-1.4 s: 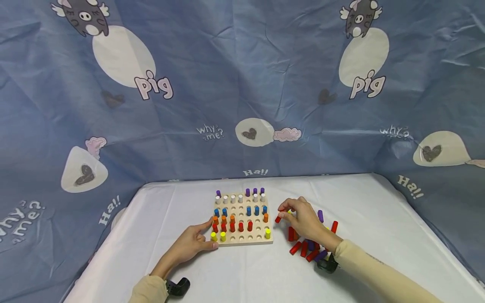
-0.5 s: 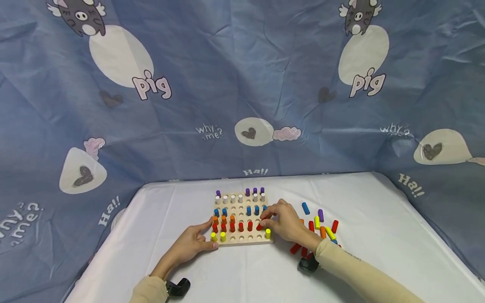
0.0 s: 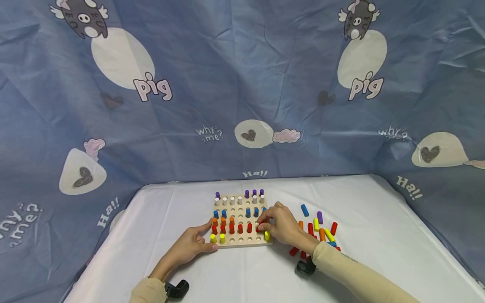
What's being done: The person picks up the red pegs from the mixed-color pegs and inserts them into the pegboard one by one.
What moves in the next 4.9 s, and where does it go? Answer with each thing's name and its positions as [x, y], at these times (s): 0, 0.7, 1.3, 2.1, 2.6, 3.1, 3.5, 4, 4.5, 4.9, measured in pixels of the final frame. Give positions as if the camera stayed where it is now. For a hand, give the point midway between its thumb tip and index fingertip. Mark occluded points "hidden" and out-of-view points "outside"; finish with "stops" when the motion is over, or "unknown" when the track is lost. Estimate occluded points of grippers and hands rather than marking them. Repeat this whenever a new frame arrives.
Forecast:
red peg: [333, 228] [333, 228] [333, 228] [333, 228] [333, 230] [333, 228] [331, 228] [329, 225] [313, 217] [299, 217]
right hand: [252, 225] [250, 224] [289, 211] [324, 221] [326, 226] [325, 222] [326, 223] [323, 219] [308, 211] [294, 211]

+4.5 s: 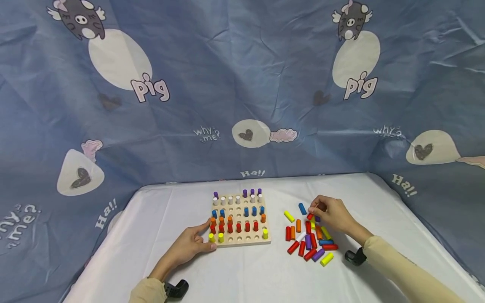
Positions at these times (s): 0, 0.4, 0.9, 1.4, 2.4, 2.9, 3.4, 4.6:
red peg: [311, 215] [297, 215] [280, 217] [268, 225] stops
right hand: [305, 209] [291, 209] [275, 211] [263, 220] [255, 226] [256, 223] [283, 222] [283, 233]

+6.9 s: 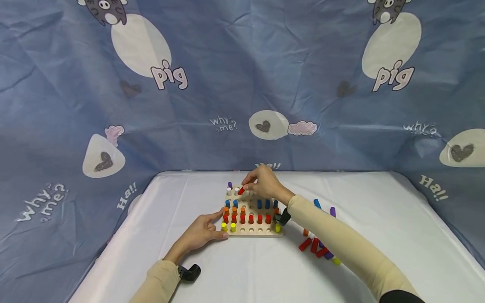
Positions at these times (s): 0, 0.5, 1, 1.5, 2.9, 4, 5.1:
red peg: [242, 190] [231, 197] [230, 199] hidden [228, 197] stops
red peg: [305, 244] [305, 244] [305, 244] [305, 244] [305, 244] [304, 243] [286, 206]
right hand: [237, 186] [226, 192] [223, 194] [220, 197] [269, 211] [300, 242] [282, 201]

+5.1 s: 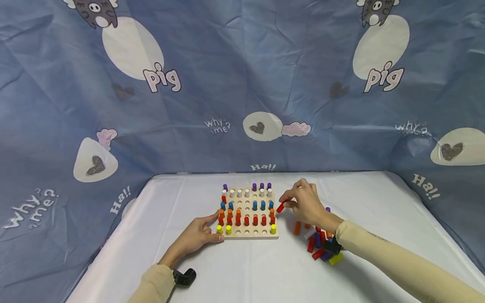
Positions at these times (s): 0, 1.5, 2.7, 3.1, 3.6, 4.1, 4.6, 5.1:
red peg: [281, 207] [236, 199] [231, 199] stops
right hand: [277, 202] [231, 195] [221, 197] [226, 198] [226, 197] [228, 196] [227, 197] [222, 198]

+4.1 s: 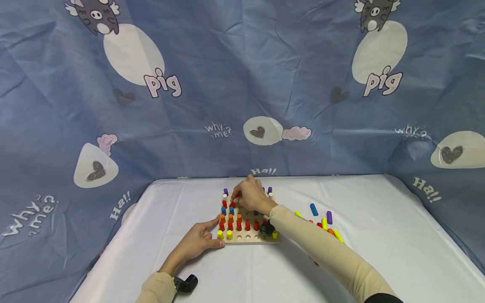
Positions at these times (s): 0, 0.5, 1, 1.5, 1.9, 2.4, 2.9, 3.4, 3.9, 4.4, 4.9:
red peg: [320, 225] [320, 225] [320, 225] [320, 225] [320, 225] [320, 225] [317, 228] [316, 226] [308, 222] [278, 201] [255, 200]
right hand: [229, 201] [227, 202] [223, 202] [252, 201] [299, 206] [314, 226] [312, 228] [308, 227] [303, 216] [276, 198] [253, 196]

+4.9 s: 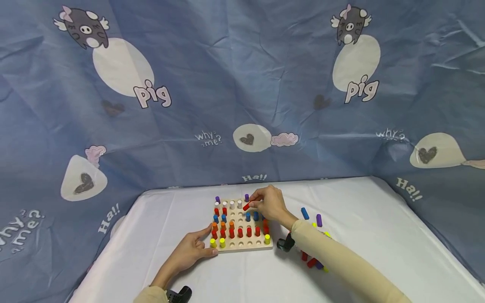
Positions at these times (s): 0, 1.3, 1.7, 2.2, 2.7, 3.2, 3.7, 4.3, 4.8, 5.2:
red peg: [247, 206] [234, 212] stops
red peg: [305, 256] [305, 256] [305, 256] [305, 256] [305, 256] [305, 256] [305, 256] [306, 253] [306, 253] [298, 220]
right hand: [244, 202] [230, 208] [228, 208] [224, 211] [238, 208] [283, 223] [298, 247] [299, 252] [300, 252] [288, 226]

